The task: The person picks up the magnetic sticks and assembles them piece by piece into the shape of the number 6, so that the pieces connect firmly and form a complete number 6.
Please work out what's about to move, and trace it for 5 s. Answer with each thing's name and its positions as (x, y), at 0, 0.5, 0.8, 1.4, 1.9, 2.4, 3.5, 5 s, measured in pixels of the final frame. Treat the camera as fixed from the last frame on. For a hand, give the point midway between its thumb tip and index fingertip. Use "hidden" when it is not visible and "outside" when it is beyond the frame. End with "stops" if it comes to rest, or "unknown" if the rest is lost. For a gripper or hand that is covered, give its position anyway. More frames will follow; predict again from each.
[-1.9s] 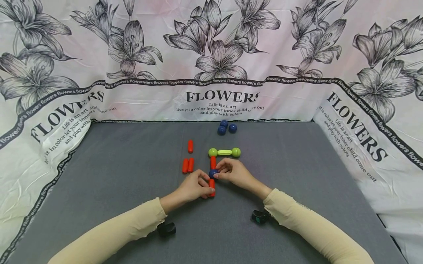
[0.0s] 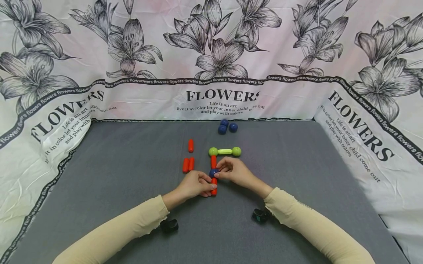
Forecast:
blue magnetic ball: (233, 127) (233, 127) (233, 127) (233, 127) (233, 127) (233, 127) (233, 129) (218, 176)
right hand: (219, 172) (220, 168) (224, 153) (237, 125) (236, 125) (236, 126) (235, 128) (221, 176)

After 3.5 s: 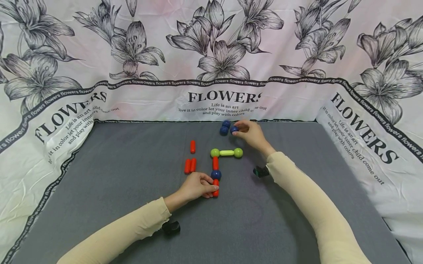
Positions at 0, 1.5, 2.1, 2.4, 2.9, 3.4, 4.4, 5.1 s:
blue magnetic ball: (235, 131) (219, 178) (219, 195) (219, 200) (217, 202) stops
right hand: (237, 129) (223, 177) (223, 194) (222, 199) stops

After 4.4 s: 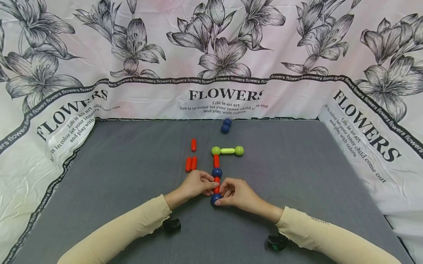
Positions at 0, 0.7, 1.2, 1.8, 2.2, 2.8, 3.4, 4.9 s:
left hand: (220, 183) (220, 184) (219, 183) (214, 188) (215, 192) (216, 196) stops
right hand: (222, 197) (221, 198) (222, 196) (225, 171) (216, 155) (204, 142) (198, 141) (199, 146)

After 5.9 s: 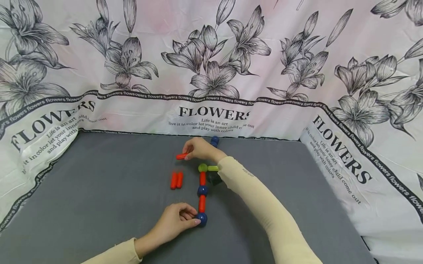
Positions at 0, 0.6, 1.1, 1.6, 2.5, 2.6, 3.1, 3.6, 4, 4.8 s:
red magnetic stick: (182, 156) (190, 153) (201, 163) (210, 173) (219, 183) (219, 184) (219, 188) stops
left hand: (203, 215) (201, 212) (199, 195) (201, 192) (203, 190) stops
right hand: (188, 155) (196, 154) (205, 164) (215, 174) (222, 184) (222, 185) (221, 188) stops

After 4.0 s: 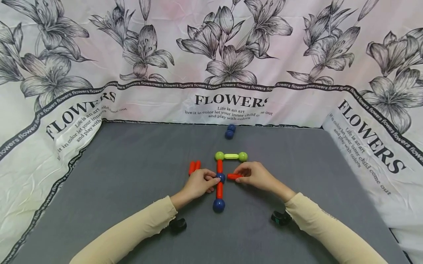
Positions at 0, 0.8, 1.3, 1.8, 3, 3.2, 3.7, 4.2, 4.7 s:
left hand: (221, 177) (221, 178) (221, 178) (221, 178) (221, 179) (221, 179) (219, 182) (219, 194) (220, 201)
right hand: (237, 178) (235, 178) (235, 178) (235, 178) (236, 178) (236, 178) (236, 177) (225, 164) (206, 160)

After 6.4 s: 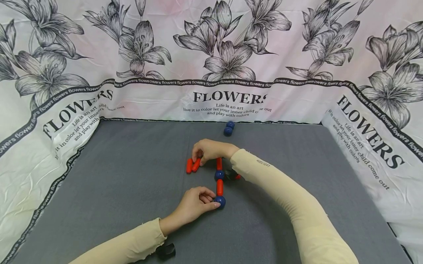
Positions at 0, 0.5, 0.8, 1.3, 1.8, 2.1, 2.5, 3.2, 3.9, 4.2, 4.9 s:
red magnetic stick: (196, 165) (196, 165) (196, 165) (198, 162) (208, 161) (218, 165) (227, 174) (234, 194) (234, 200) stops
right hand: (201, 164) (201, 164) (201, 164) (204, 160) (213, 162) (222, 166) (231, 176) (238, 194) (237, 200) stops

